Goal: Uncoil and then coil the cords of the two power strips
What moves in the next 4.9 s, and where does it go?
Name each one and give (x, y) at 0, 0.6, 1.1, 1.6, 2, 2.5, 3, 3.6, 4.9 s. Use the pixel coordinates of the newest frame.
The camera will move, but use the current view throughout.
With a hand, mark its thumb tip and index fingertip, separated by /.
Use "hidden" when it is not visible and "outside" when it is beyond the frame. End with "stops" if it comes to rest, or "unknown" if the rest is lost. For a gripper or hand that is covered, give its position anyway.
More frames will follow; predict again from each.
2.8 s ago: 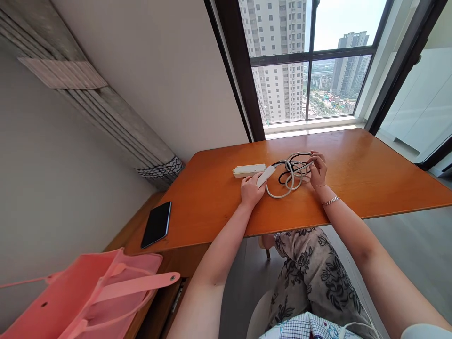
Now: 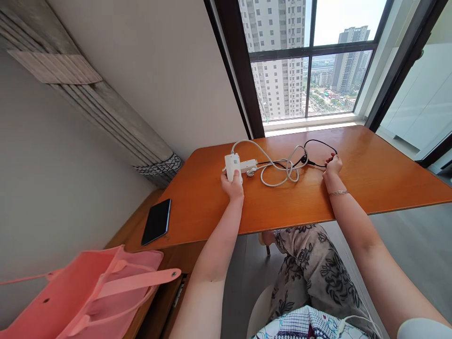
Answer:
white power strip with white cord: (233, 168) (234, 167) (236, 167) (235, 169) (238, 171) (234, 187) (222, 185) stops
cream power strip with black cord: (244, 167) (244, 167) (244, 167) (244, 167) (244, 167) (244, 167) (248, 165) (250, 162) (278, 164)
left hand: (235, 170)/(230, 169) (235, 169)/(230, 169) (238, 169)/(232, 169) (237, 170)/(231, 170) (241, 178)/(233, 172) (229, 199)/(229, 187) (246, 163)/(245, 167) (247, 171)/(247, 160) (266, 171)/(273, 159)
right hand: (336, 153)/(331, 154) (297, 166)/(292, 166) (304, 159)/(302, 161) (313, 157)/(314, 147) (317, 151)/(311, 153) (306, 159)/(305, 157) (307, 165)/(303, 159) (305, 165)/(302, 163) (290, 165)/(296, 156)

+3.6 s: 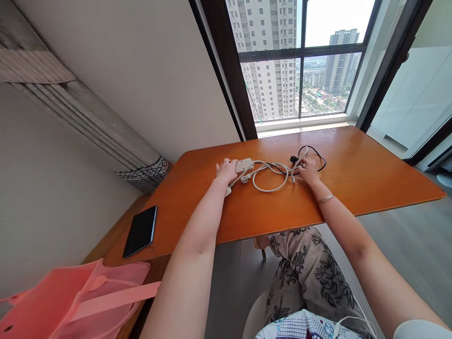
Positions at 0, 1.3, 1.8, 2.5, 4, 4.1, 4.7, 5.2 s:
cream power strip with black cord: (240, 167) (268, 169) (279, 176) (273, 173) hidden (364, 135) (290, 150) (282, 158)
left hand: (239, 174)/(239, 163) (259, 174)/(266, 161) (276, 181)/(279, 169) (299, 182)/(291, 172) (237, 157)/(236, 159) (239, 158)/(238, 160) (252, 148)/(249, 154) (278, 161)/(282, 174)
right hand: (299, 167)/(295, 165) (283, 167)/(289, 158) (278, 183)/(278, 168) (284, 177)/(283, 168) unknown

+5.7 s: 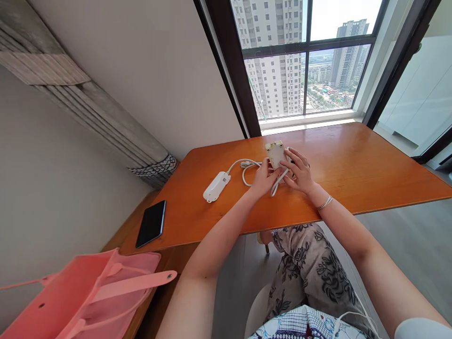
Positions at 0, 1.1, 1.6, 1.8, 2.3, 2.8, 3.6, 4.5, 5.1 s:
white power strip with white cord: (217, 186) (217, 186) (207, 191) (223, 189) (218, 187) stops
cream power strip with black cord: (277, 156) (289, 149) (363, 126) (345, 127) (279, 170) (272, 199) (273, 191) (280, 191) (284, 194)
left hand: (282, 167)/(274, 163) (297, 165)/(292, 151) (218, 152)/(223, 154) (223, 156)/(217, 157) (270, 161)/(266, 151) (289, 189)/(291, 168) (258, 141)/(266, 155) (280, 161)/(282, 158) (293, 168)/(297, 162)
right hand: (282, 173)/(279, 162) (292, 163)/(307, 147) (338, 142)/(351, 138) (326, 145)/(341, 137) (286, 170)/(283, 158) (286, 174)/(279, 165) (300, 143)/(301, 146) (301, 167)/(294, 161) (301, 180)/(291, 168)

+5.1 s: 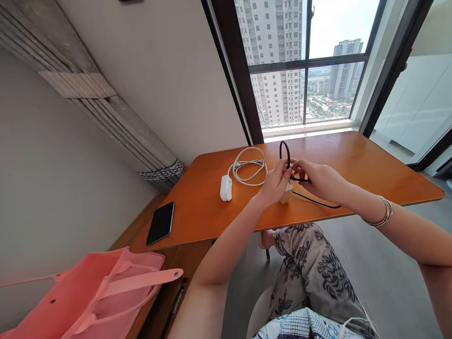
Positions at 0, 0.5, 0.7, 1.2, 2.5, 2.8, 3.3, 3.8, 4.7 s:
cream power strip with black cord: (286, 192) (280, 202) (288, 211) (277, 211) (272, 201) (278, 207) (278, 230) (277, 228) (280, 224)
left hand: (294, 169)/(298, 164) (287, 164)/(291, 173) (284, 162)/(283, 175) (243, 153)/(253, 171) (272, 173)/(279, 170) (283, 177)/(286, 177) (283, 164)/(285, 179) (282, 165)/(288, 174) (249, 155)/(254, 175)
right hand: (301, 181)/(293, 169) (306, 155)/(305, 155) (301, 149)/(294, 151) (313, 156)/(307, 155) (300, 185)/(291, 180) (291, 187)/(283, 186) (284, 174)/(279, 162) (288, 175)/(284, 169) (306, 180)/(305, 171)

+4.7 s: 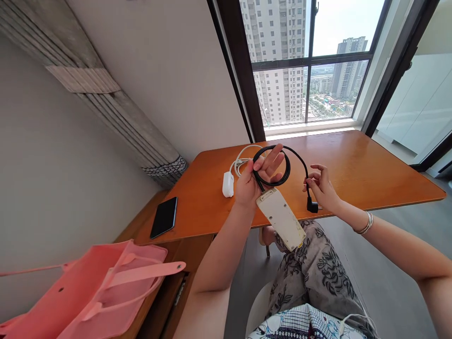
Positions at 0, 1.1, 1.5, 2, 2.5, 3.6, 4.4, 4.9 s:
cream power strip with black cord: (281, 219) (277, 204) (286, 215) (285, 230) (288, 238) (303, 176) (304, 178) (304, 179)
left hand: (252, 151)/(257, 172) (272, 174)/(269, 160) (294, 195)/(293, 169) (268, 159)/(271, 173) (269, 159)/(270, 172) unknown
right hand: (308, 178)/(306, 168) (311, 189)/(298, 183) (293, 178)/(282, 176) (300, 171)/(300, 149) (292, 226)/(283, 222) (298, 174)/(295, 171) (302, 178)/(301, 168) (303, 180)/(302, 168)

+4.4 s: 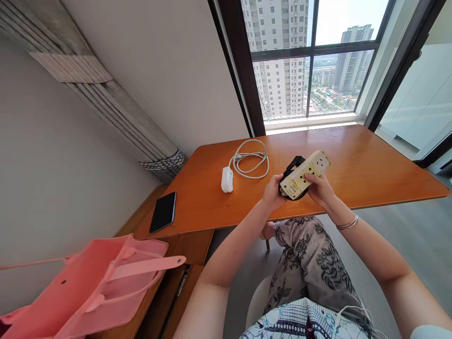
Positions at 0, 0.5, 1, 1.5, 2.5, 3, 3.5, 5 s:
cream power strip with black cord: (304, 174) (304, 176) (305, 169) (312, 157) hidden hidden hidden (336, 139)
left hand: (284, 174)/(296, 170) (285, 174)/(297, 170) (292, 172)/(294, 171) (287, 166)/(284, 165) (291, 181)/(292, 177) (292, 182)/(293, 178) (292, 181)/(293, 178) (270, 166)/(271, 163)
right hand: (303, 175)/(301, 164) (303, 176)/(303, 164) (301, 168)/(303, 165) (314, 156)/(316, 154) unknown

